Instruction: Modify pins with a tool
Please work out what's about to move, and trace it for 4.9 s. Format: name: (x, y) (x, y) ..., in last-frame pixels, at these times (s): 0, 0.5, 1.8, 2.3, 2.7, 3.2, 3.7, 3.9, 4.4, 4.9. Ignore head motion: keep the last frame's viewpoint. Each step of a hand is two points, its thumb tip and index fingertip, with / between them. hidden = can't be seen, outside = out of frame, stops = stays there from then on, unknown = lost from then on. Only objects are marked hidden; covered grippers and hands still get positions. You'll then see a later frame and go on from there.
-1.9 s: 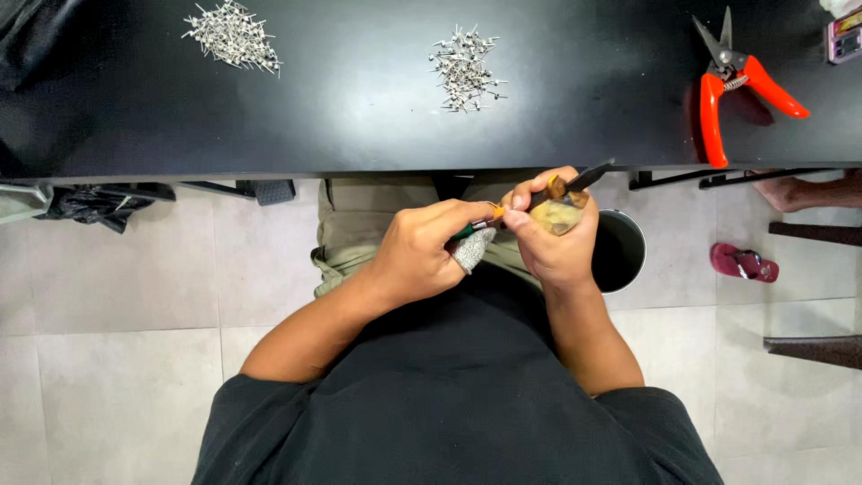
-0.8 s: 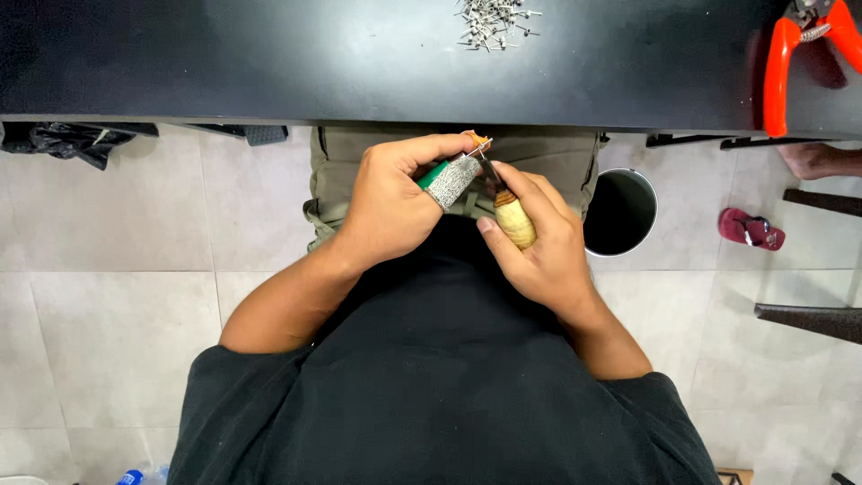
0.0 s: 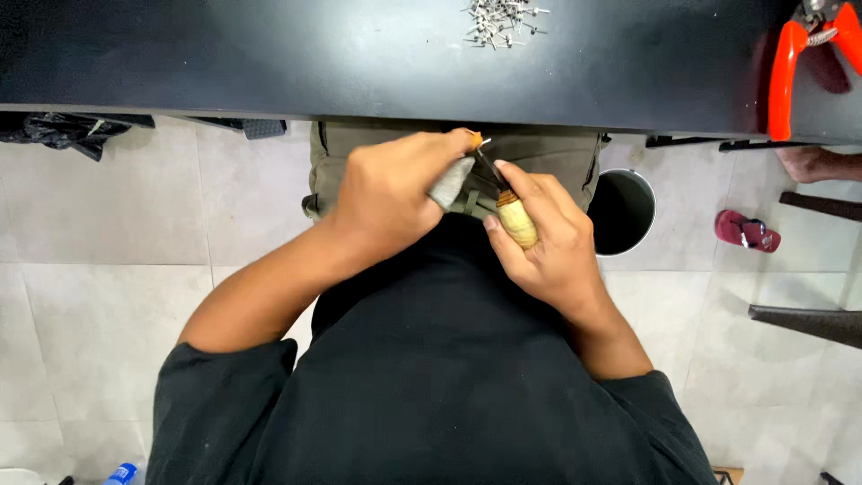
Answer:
knife with yellow wrapped handle: (510, 205) (509, 207) (507, 207) (503, 210) (525, 224) outside (593, 8) (635, 108) (594, 163) (578, 162)
green-handled pin holder tool: (439, 170) (433, 166) (439, 164) (435, 158) (434, 159) (211, 26) (394, 131) hidden hidden hidden
small metal pin: (483, 141) (484, 142) (486, 144) (484, 144) (483, 146) outside hidden hidden hidden hidden
left hand: (455, 155)/(477, 139) (470, 160)/(483, 135) (459, 157)/(483, 137) (463, 156)/(482, 139) (462, 159)/(483, 142) (229, 28)/outside (434, 114)/(441, 88) (490, 159)/(520, 147) stops
right hand: (489, 213)/(497, 163) (487, 213)/(497, 164) (485, 221)/(498, 171) (481, 227)/(491, 173) (496, 239)/(495, 186) (558, 1)/outside (556, 19)/outside (561, 123)/(590, 90) (533, 151)/(560, 136) (522, 157)/(547, 136)

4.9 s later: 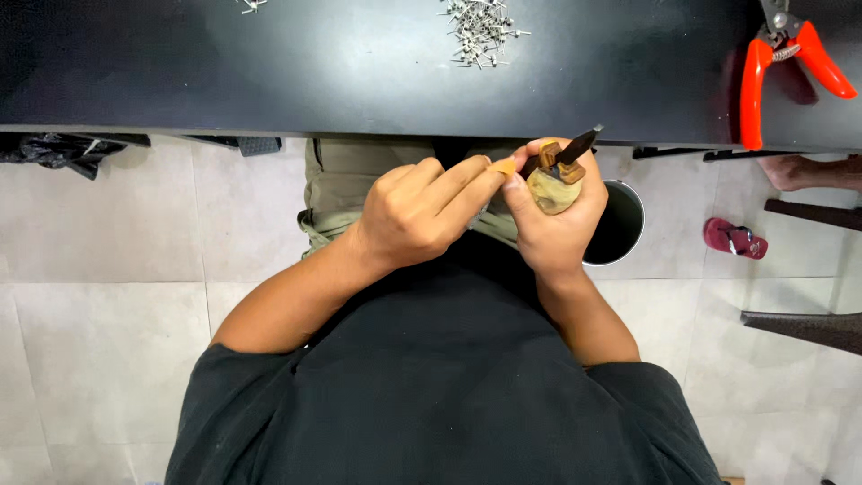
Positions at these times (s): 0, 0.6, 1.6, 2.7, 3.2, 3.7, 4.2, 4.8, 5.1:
knife with yellow wrapped handle: (560, 175) (502, 203) (501, 207) (499, 205) (501, 205) (498, 214) (510, 211) (520, 252) (519, 253)
green-handled pin holder tool: hidden (428, 168) hidden (426, 170) (427, 187) (434, 200) hidden hidden hidden
small metal pin: hidden (474, 138) (475, 142) (473, 148) (470, 146) (457, 157) (456, 199) (454, 270) (453, 268)
left hand: (477, 176)/(501, 164) (465, 161)/(472, 138) (446, 150)/(474, 139) (454, 163)/(469, 143) (434, 166)/(463, 158) (451, 163)/(456, 159) (423, 194)/(432, 175) (431, 264)/(428, 272) (437, 264)/(430, 270)
right hand: (507, 171)/(530, 151) (477, 216)/(490, 164) (481, 215)/(490, 165) (479, 217)/(484, 167) (480, 217)/(484, 165) (479, 222)/(480, 176) (512, 205)/(501, 167) (514, 225)/(478, 237) (496, 237)/(476, 242)

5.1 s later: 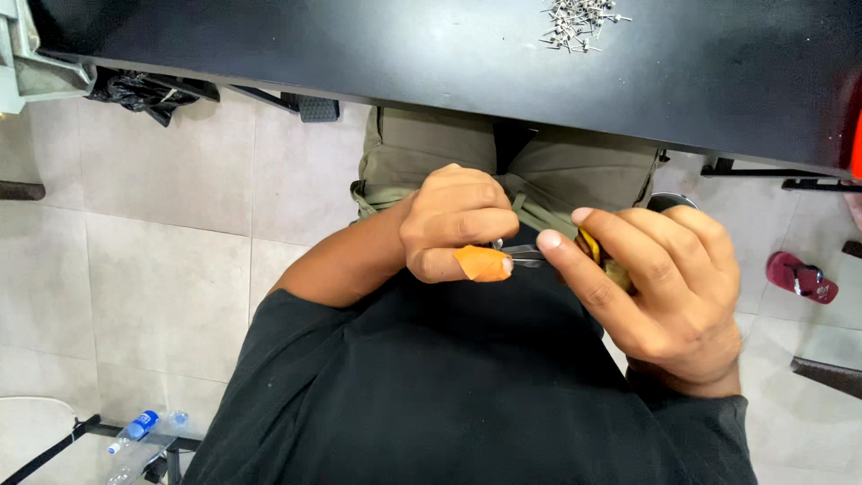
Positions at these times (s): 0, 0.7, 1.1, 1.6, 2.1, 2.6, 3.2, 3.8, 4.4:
knife with yellow wrapped handle: (593, 253) (580, 258) (781, 116) (619, 38) (606, 41) outside (772, 71) (641, 174) (573, 194)
green-handled pin holder tool: hidden hidden hidden outside (443, 140) (474, 154) (516, 167) (520, 173) (500, 147)
left hand: (503, 252)/(495, 256) (499, 255)/(494, 251) (426, 147)/(417, 115) outside (482, 132)/(491, 98) (491, 158)/(516, 123) (552, 150)/(579, 128) (562, 173)/(588, 153) (544, 144)/(553, 118)
right hand: (568, 233)/(549, 235) (573, 248)/(562, 233) (724, 111)/(813, 42) (608, 55)/(613, 33) (607, 52)/(618, 27) (645, 5)/outside (693, 88)/(741, 37) (580, 163)/(630, 138) (544, 200)/(565, 148)

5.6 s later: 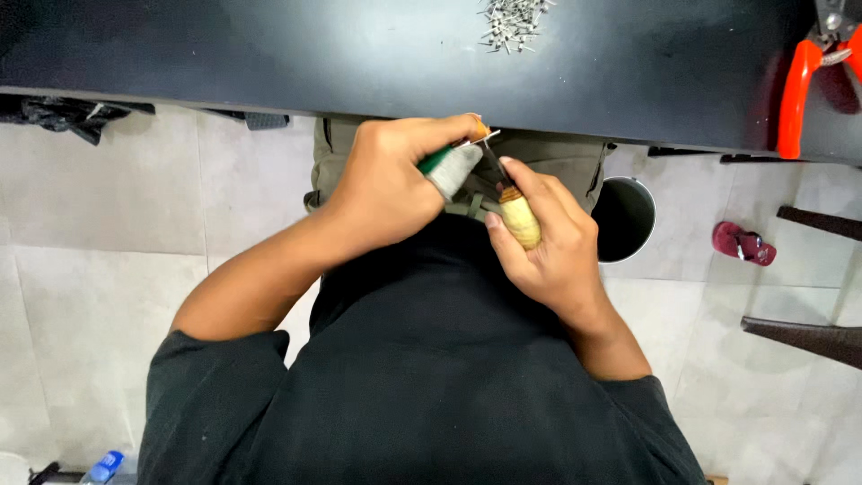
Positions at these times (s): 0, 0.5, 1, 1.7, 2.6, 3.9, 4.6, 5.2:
knife with yellow wrapped handle: (513, 203) (506, 206) (500, 213) outside (638, 41) (688, 64) (541, 199) (527, 200)
green-handled pin holder tool: (436, 159) (435, 149) (437, 150) (264, 22) (340, 67) (466, 163) (454, 151) (451, 156)
small metal pin: (490, 136) (487, 133) (489, 137) outside hidden hidden hidden hidden
left hand: (469, 154)/(488, 136) (464, 148)/(486, 127) (468, 153)/(490, 132) (269, 28)/outside (371, 50)/(383, 13) (503, 161)/(518, 137) (499, 147)/(513, 122) (491, 148)/(506, 126)
right hand: (492, 207)/(502, 158) (484, 221)/(495, 170) (481, 229)/(493, 174) (586, 15)/outside (594, 68)/(604, 26) (598, 87)/(640, 41) (514, 207)/(543, 140) (498, 206)/(517, 154)

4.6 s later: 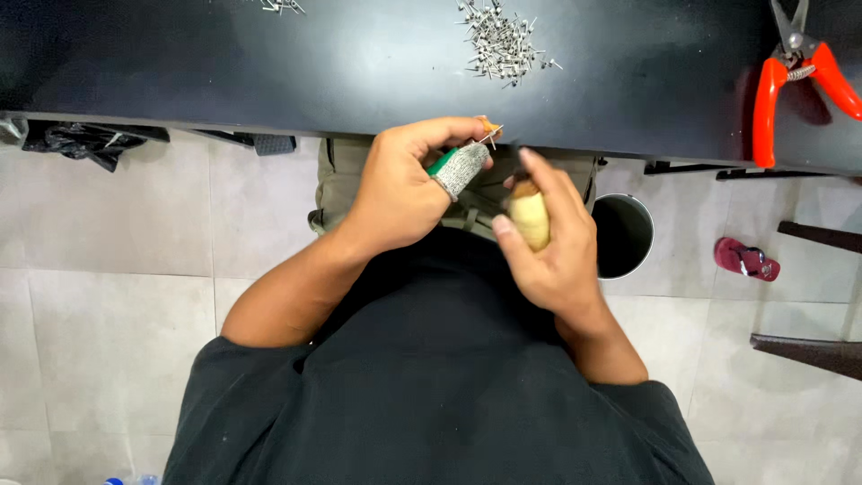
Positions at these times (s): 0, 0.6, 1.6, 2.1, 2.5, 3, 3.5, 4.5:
left hand: (484, 158)/(496, 134) (478, 159)/(490, 139) (461, 146)/(484, 136) (471, 156)/(487, 135) (470, 158)/(486, 135) (467, 158)/(478, 130) (458, 163)/(481, 158) (468, 164)/(471, 145)
right hand: (501, 213)/(525, 151) (488, 213)/(503, 165) (492, 210)/(503, 163) (487, 212)/(499, 163) (488, 221)/(497, 169) (496, 219)/(502, 165) (495, 220)/(502, 168) (506, 208)/(502, 161)

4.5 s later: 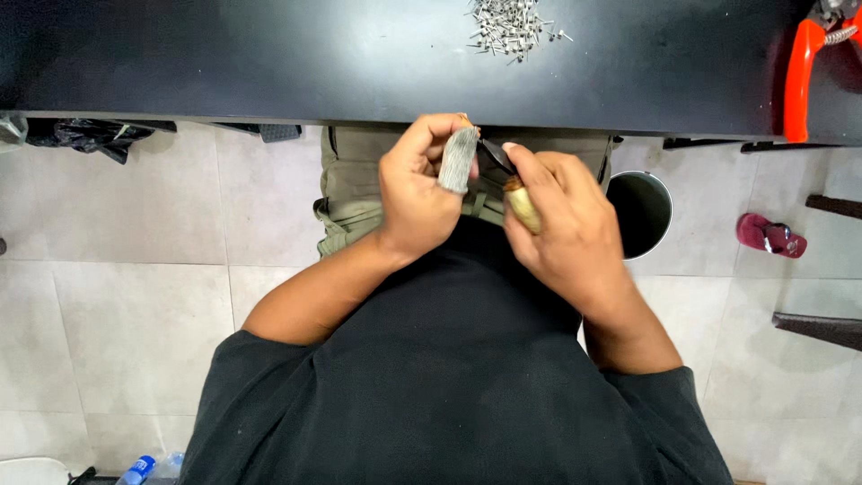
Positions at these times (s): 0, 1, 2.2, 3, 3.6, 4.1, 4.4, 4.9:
knife with yellow wrapped handle: (516, 193) (549, 247) (580, 21) (615, 156) (550, 167) (527, 191) (526, 195) (517, 190)
green-handled pin holder tool: hidden hidden (229, 6) (364, 95) (448, 150) (448, 155) stops
left hand: (473, 152)/(475, 132) (455, 258)/(460, 244) outside (491, 166)/(540, 150) (482, 142)/(499, 120) (486, 146)/(500, 124) (478, 142)/(492, 124) (457, 137)/(481, 122)
right hand: (514, 198)/(508, 148) (535, 226)/(508, 235) (587, 45)/(578, 20) (547, 155)/(582, 127) (523, 195)/(555, 114) (500, 202)/(514, 148) (501, 205)/(512, 152) (496, 199)/(504, 150)

